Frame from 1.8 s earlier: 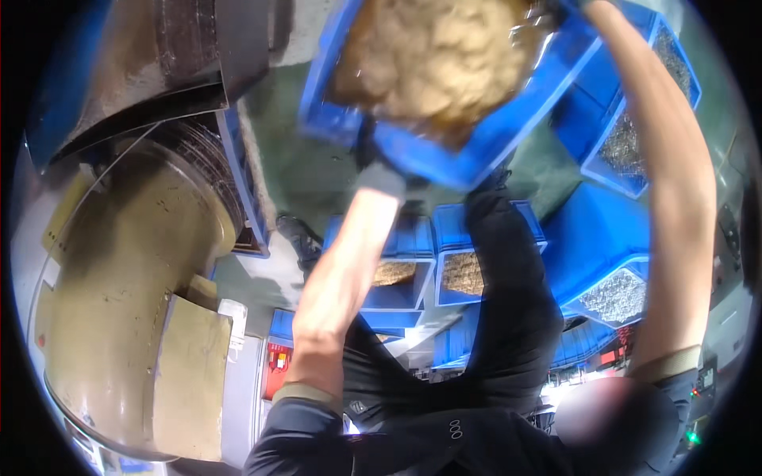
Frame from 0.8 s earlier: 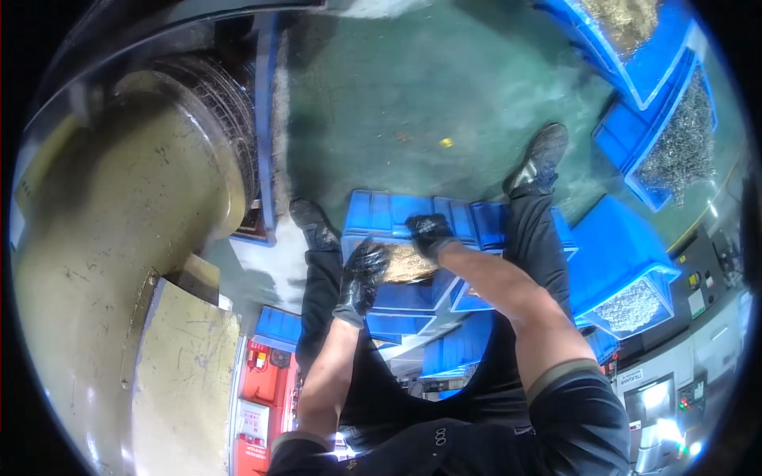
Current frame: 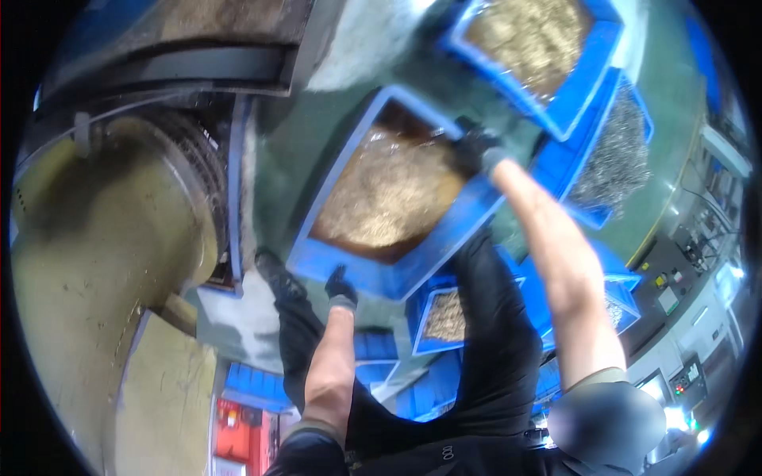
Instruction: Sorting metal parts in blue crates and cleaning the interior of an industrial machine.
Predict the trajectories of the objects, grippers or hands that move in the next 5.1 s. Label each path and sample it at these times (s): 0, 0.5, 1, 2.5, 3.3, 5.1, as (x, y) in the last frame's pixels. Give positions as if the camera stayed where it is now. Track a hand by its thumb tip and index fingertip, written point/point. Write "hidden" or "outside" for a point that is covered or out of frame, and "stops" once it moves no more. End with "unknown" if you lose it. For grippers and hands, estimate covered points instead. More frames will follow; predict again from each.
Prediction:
blue crate of brass chips in oil: (393, 194) (413, 232) (547, 96) (554, 29) (627, 69) (627, 69)
left hand: (341, 273)/(342, 265) (321, 285)/(309, 273) (437, 22)/(396, 17) outside (571, 31)/(569, 33) (556, 283)/(545, 263)
right hand: (460, 144)/(458, 129) (520, 213)/(523, 203) (614, 148)/(607, 148) (596, 213)/(604, 217) (272, 390)/(275, 380) (296, 387)/(298, 389)

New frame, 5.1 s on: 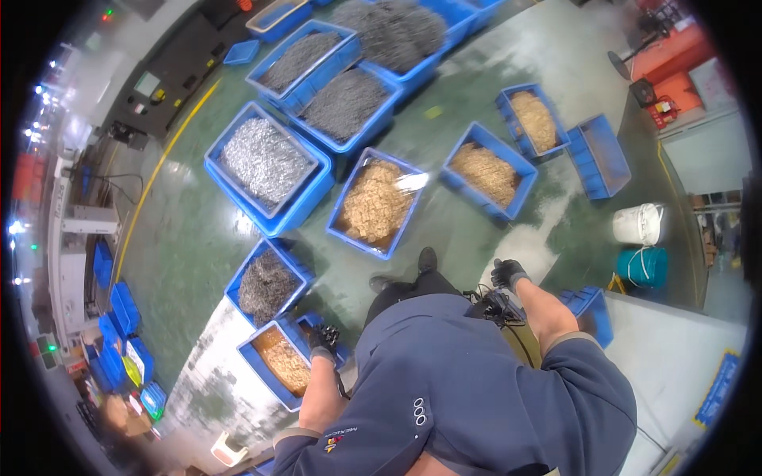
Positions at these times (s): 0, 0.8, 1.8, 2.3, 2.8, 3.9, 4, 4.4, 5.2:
left hand: (334, 328)/(334, 322) (348, 349)/(359, 346) (358, 348)/(368, 345) (358, 350)/(368, 346) (364, 359)/(366, 352) (361, 333)/(363, 321) (347, 312)/(359, 307) (339, 304)/(353, 302) (354, 268)/(365, 265)
right hand: (496, 267)/(494, 269) (502, 242)/(503, 252) (502, 241)/(505, 252) (501, 242)/(502, 251) (497, 252)/(499, 259) (513, 246)/(515, 252) (521, 242)/(520, 249) (508, 226)/(506, 238) (476, 180)/(476, 187)

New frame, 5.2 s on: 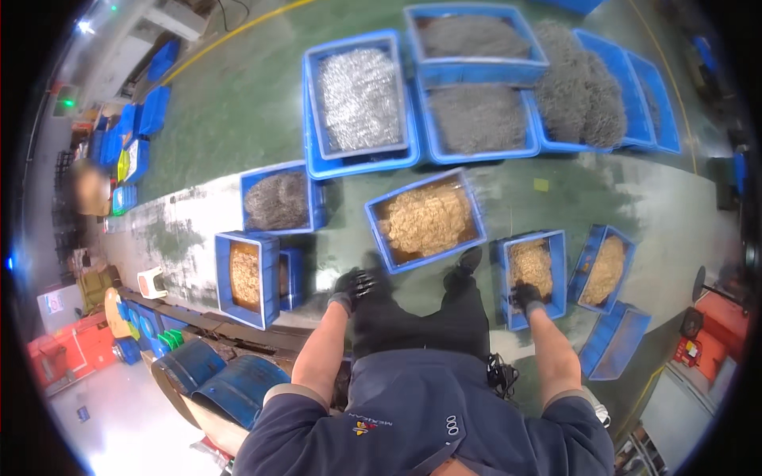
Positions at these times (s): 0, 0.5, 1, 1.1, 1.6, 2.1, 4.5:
blue crate heaped with brass chips: (426, 220) (416, 217) (421, 216) (416, 217) (408, 224) (408, 218) (439, 219)
left hand: (353, 268)/(365, 270) (382, 274)/(387, 276) (398, 270)/(401, 268) (380, 271)/(388, 268) (339, 258)/(347, 254) (346, 243)/(354, 238) (508, 242)/(506, 244)
right hand: (514, 279)/(509, 283) (482, 209)/(479, 205) (485, 204)/(487, 194) (478, 201)/(482, 201) (467, 224)/(465, 223) (469, 213)/(461, 218) (483, 353)/(479, 355)

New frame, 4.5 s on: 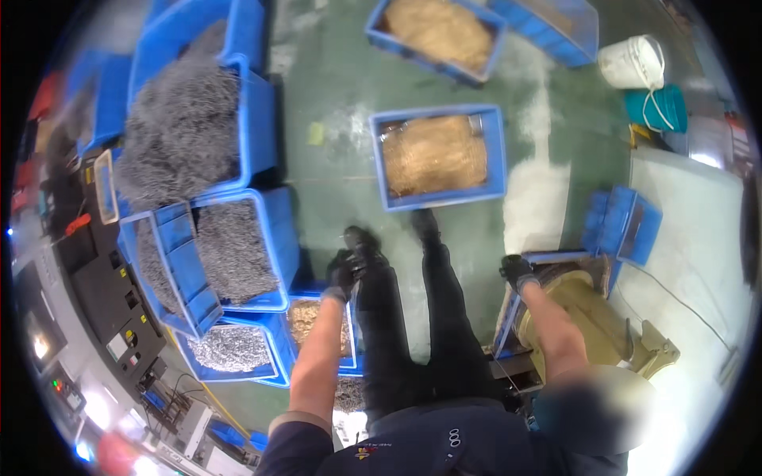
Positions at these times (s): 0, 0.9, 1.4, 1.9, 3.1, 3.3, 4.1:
blue crate of darker brass chips: (437, 156) (399, 165) (398, 180) (419, 206) (457, 330) stops
left hand: (338, 265)/(342, 262) (343, 158)/(335, 164) (343, 225)/(341, 217) (334, 213)/(335, 210) (409, 289)/(409, 279) (331, 246)/(331, 238) (312, 167)/(328, 178)
right hand: (486, 270)/(487, 274) (418, 203)/(409, 205) (366, 242)/(354, 242) (401, 260)/(396, 258) (352, 373)/(353, 371) (332, 389)/(335, 385) (431, 347)/(436, 344)

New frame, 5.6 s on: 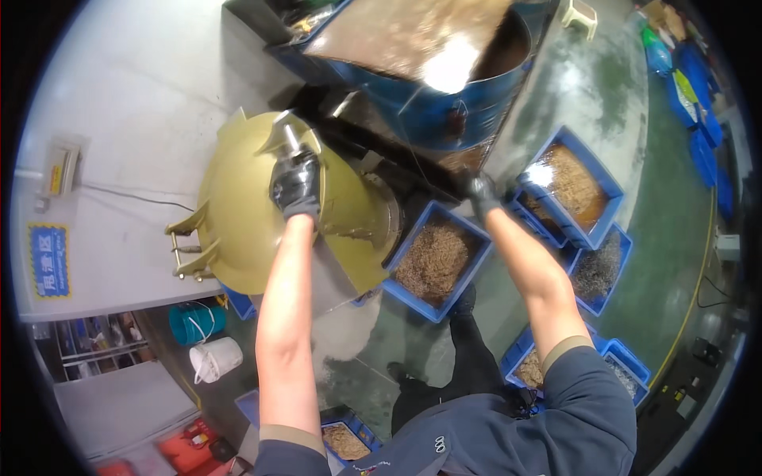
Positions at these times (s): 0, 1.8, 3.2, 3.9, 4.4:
blue crate of dark sludge: (240, 301) (240, 301) (259, 255) (250, 307) (294, 413)
metal scraper with reddish handle: (457, 119) hidden (292, 296) (304, 347) (345, 449)
left hand: (314, 146)/(302, 155) (301, 385)/(305, 383) (245, 231)/(244, 223) (237, 263)/(242, 257) (281, 354)/(288, 346)
right hand: (466, 174)/(465, 175) (528, 355)/(531, 343) (282, 301)/(293, 299) (287, 346)/(291, 345) (329, 441)/(337, 440)

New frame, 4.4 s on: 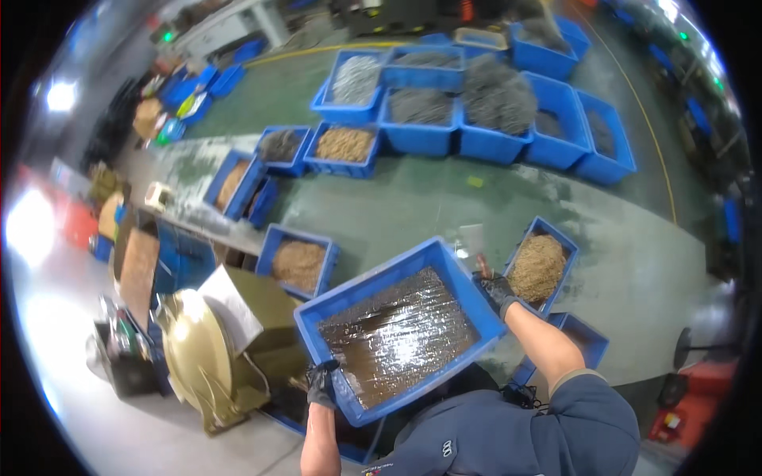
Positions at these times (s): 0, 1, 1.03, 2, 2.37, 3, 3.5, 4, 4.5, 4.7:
blue crate of dark sludge: (399, 330) (446, 121) (456, 120) (583, 93) (593, 96) (589, 107) (588, 112) (593, 109) (591, 108) (581, 102)
metal scraper with reddish handle: (479, 256) (557, 307) (560, 306) (631, 219) (644, 206) (588, 101) (586, 90) (582, 99) (601, 108) (596, 97)
left hand: (334, 364)/(330, 361) (403, 89)/(406, 89) (411, 82)/(414, 81) (561, 68)/(557, 68) (588, 72)/(578, 69) (585, 91)/(578, 89) (583, 91)/(579, 90) (592, 91)/(586, 90) (585, 84)/(578, 75) (584, 81)/(578, 75)
right hand: (477, 280)/(474, 273) (539, 314)/(550, 302) (542, 310)/(552, 298) (631, 218)/(629, 221) (645, 207)/(645, 210) (595, 109)/(587, 103) (583, 85)/(576, 84) (581, 95)/(578, 97) (590, 95)/(586, 97) (587, 81)/(582, 84)

